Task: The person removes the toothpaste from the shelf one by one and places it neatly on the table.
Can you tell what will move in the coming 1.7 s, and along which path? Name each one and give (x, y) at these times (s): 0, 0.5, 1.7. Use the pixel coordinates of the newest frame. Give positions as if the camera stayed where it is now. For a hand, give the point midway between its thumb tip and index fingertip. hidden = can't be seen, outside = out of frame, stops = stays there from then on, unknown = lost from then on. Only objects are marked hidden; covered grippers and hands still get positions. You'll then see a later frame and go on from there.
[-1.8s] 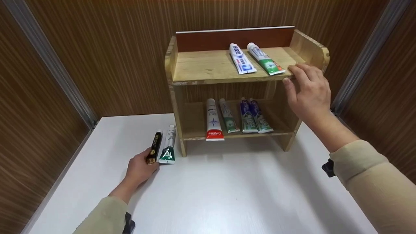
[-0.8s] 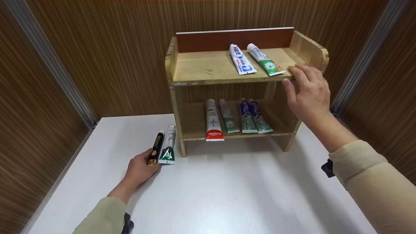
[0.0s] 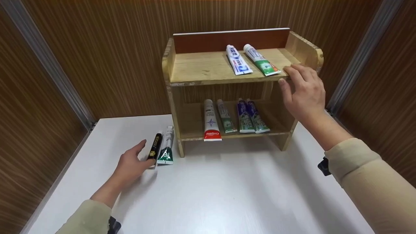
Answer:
left hand: (153, 148) (160, 139) (230, 74)

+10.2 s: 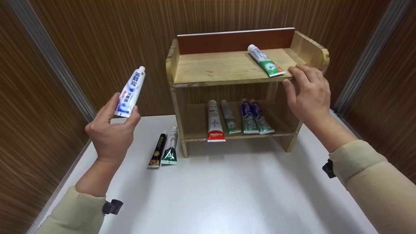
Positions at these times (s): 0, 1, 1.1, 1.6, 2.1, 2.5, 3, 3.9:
white and blue toothpaste tube: (131, 92) (131, 116) (132, 119) (133, 132) (136, 140) (139, 144) (143, 146) (146, 149)
left hand: (130, 99) (132, 121) (133, 123) (136, 134) (139, 140) (142, 144) (146, 145) (148, 153)

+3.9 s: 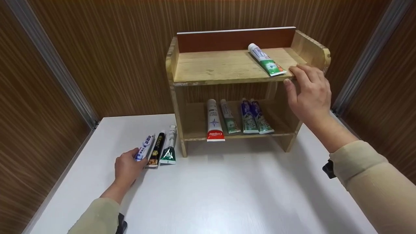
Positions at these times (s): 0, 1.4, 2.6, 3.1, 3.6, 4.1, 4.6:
left hand: (146, 152) (148, 156) (148, 156) (147, 146) (158, 138) (190, 126) (235, 85)

